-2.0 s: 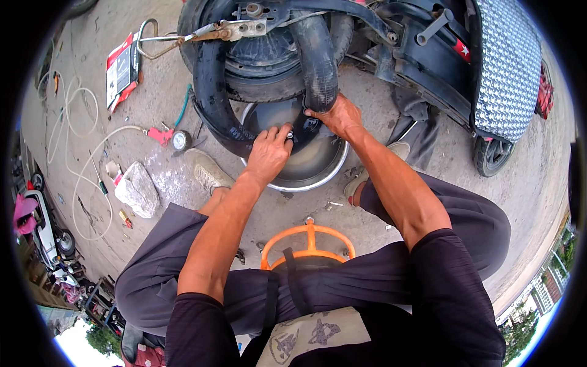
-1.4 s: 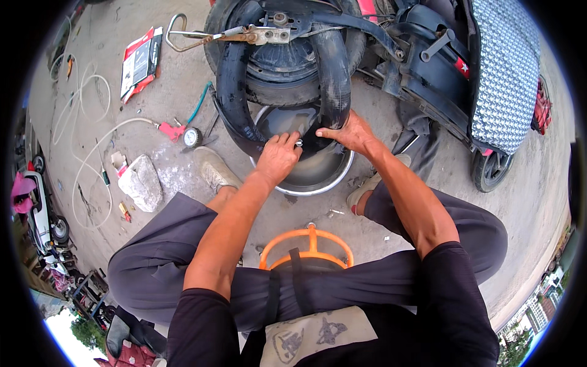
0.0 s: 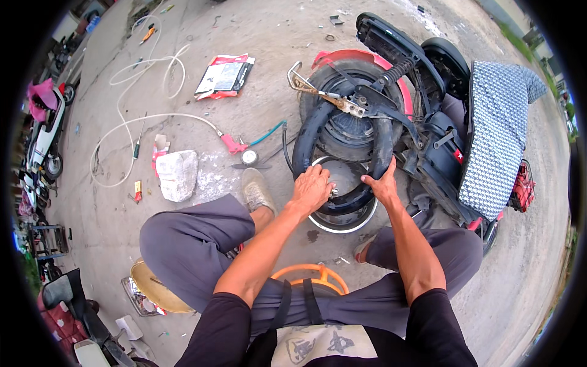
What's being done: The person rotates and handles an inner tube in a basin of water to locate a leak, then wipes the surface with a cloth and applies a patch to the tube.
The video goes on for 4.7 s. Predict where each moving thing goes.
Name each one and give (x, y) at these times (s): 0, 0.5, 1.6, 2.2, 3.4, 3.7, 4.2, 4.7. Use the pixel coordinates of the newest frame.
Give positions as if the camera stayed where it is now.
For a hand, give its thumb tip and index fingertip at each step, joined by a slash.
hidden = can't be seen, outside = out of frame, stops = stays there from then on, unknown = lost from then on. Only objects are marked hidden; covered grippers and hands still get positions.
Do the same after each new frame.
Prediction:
black rubber inner tube: (345, 204) (347, 207) (356, 205) (352, 206) (343, 196) (344, 189) (343, 196) (345, 183)
tire inflator with pink grip, gauge and black hose: (285, 151) (277, 161) (290, 150) (283, 154) (245, 173) (245, 159) (256, 145) (251, 158)
left hand: (332, 184)/(325, 176) (310, 160)/(299, 157) (347, 196)/(334, 187) (346, 196)/(340, 190) (306, 142)/(292, 140) (305, 127)/(293, 127) (321, 121)/(307, 121) (316, 132)/(303, 128)
right hand: (367, 176)/(396, 155) (385, 181)/(407, 155) (371, 181)/(399, 160) (371, 178)/(396, 161) (388, 137)/(398, 139) (396, 138)/(403, 140) (388, 161)/(394, 163) (391, 130)/(397, 134)

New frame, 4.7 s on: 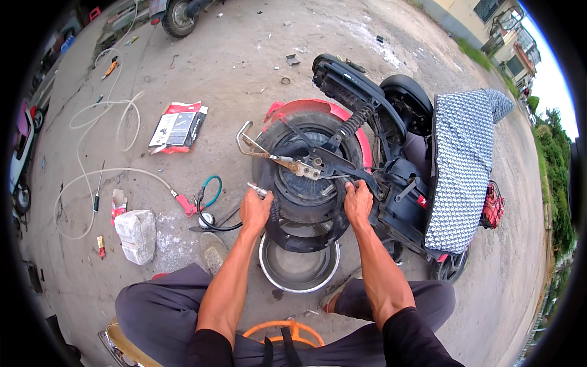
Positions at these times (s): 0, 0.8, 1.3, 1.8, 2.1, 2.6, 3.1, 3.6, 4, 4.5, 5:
black rubber inner tube: (305, 244) (301, 247) (316, 254) (305, 245) (332, 234) (325, 236) (322, 237) (328, 234) (329, 233) (334, 227) (337, 223)
tire inflator with pink grip, gauge and black hose: (207, 224) (201, 221) (213, 203) (209, 212) (214, 200) (214, 205) (218, 211) (227, 231) (226, 225) (228, 240) (228, 244)
left hand: (271, 193)/(258, 189) (265, 206)/(252, 200) (277, 175)/(266, 169) (275, 200)/(271, 191) (279, 201)/(277, 194) (277, 206)/(278, 198) (278, 211)/(277, 204) (283, 221)/(288, 214) (276, 206)/(250, 192) (279, 206)/(272, 200) (275, 208)/(268, 195)
right hand: (350, 184)/(356, 186) (341, 209)/(350, 212) (360, 232)/(362, 234) (338, 237)/(345, 231) (295, 216)/(295, 207) (284, 207)/(280, 201) (285, 200)/(277, 205) (288, 207)/(293, 219) (296, 214)/(292, 212) (299, 205)/(293, 200) (297, 207)/(290, 202)

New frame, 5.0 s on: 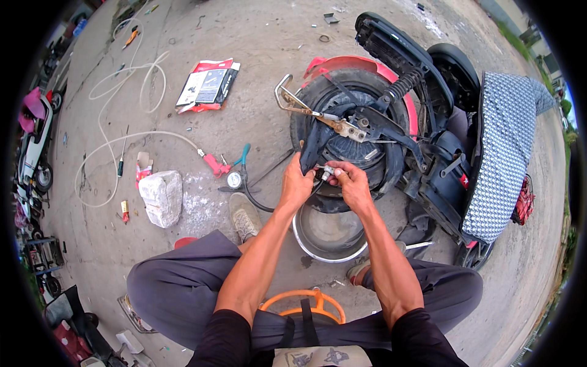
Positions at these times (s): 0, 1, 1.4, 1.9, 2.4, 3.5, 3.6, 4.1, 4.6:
black rubber inner tube: (376, 191) (366, 200) (354, 209) (342, 214) (396, 199) (336, 229) (329, 225) (328, 217) (330, 214)
tire inflator with pink grip, gauge and black hose: (259, 206) (256, 214) (271, 173) (248, 183) (243, 196) (245, 188) (238, 183) (280, 208) (280, 208)
left hand: (312, 170)/(305, 155) (322, 160)/(309, 143) (226, 145)/(205, 145) (222, 159)/(210, 167) (210, 161)/(194, 166) (212, 166)/(195, 166) (220, 172)/(209, 168) (304, 196)/(290, 182) (308, 199)/(295, 180)
right hand: (336, 169)/(328, 164) (333, 167)/(327, 175) (386, 199)/(383, 200) (375, 201)/(384, 203) (380, 207)/(388, 209) (375, 216)/(391, 211) (372, 215)/(390, 209) (366, 212)/(388, 205) (359, 216)/(383, 208)

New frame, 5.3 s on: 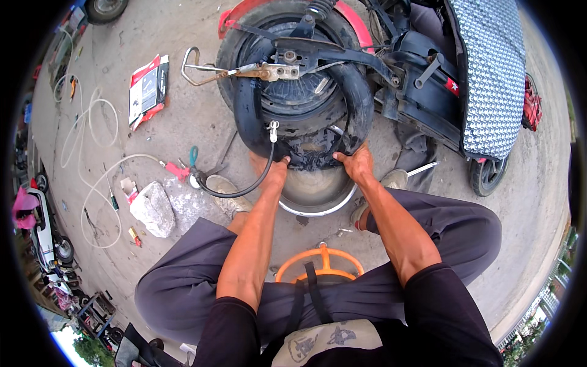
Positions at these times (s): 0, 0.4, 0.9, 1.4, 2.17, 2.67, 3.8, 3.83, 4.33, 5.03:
right hand: (335, 155)/(353, 138) (335, 156)/(345, 150) (336, 156)/(355, 150) stops

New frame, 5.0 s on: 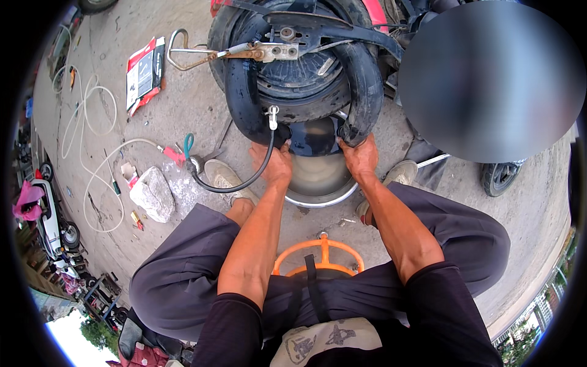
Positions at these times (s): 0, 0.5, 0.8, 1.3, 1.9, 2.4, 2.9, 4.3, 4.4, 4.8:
black rubber inner tube: (313, 139) (313, 139) (354, 120) (313, 164) (339, 161) (320, 173) (328, 150) (323, 141) stops
left hand: (287, 144)/(261, 138) (287, 145)/(262, 136) (283, 146)/(268, 133) (279, 146)/(262, 134) (340, 186)/(330, 148) (306, 195)/(318, 161) (306, 173)/(323, 146) (305, 161)/(302, 151) stops
right hand: (340, 140)/(360, 135) (340, 140)/(362, 134) (335, 144)/(358, 132) (352, 133)/(383, 110) (355, 89)/(382, 70) (334, 121)/(357, 102) (335, 128)/(350, 107) (330, 126)/(343, 119) stops

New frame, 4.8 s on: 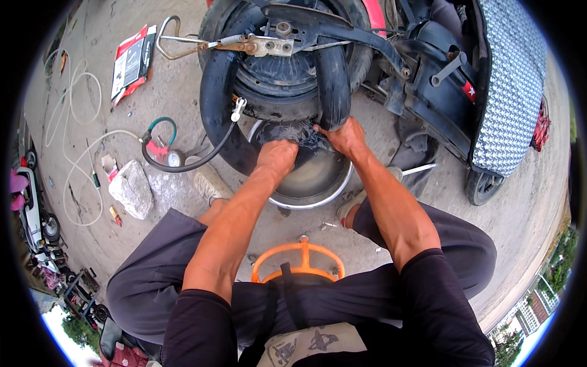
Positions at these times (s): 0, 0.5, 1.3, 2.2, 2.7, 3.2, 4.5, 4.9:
black rubber inner tube: (308, 142) (312, 155) (288, 182) (288, 180) (286, 171) (287, 175) (287, 179) (287, 181)
left hand: (288, 160)/(287, 153) (291, 170)/(298, 145) (289, 205)/(279, 177) (279, 206)/(274, 177) (270, 200)/(269, 171) (268, 204)/(265, 180) (273, 207)/(269, 179) (279, 206)/(272, 178)
right hand: (316, 129)/(330, 122) (318, 142)/(338, 119) (300, 212)/(298, 176) (316, 158)/(321, 144) (316, 164)/(310, 183) (361, 87)/(339, 82) (306, 150)/(316, 103) (291, 167)/(300, 137)

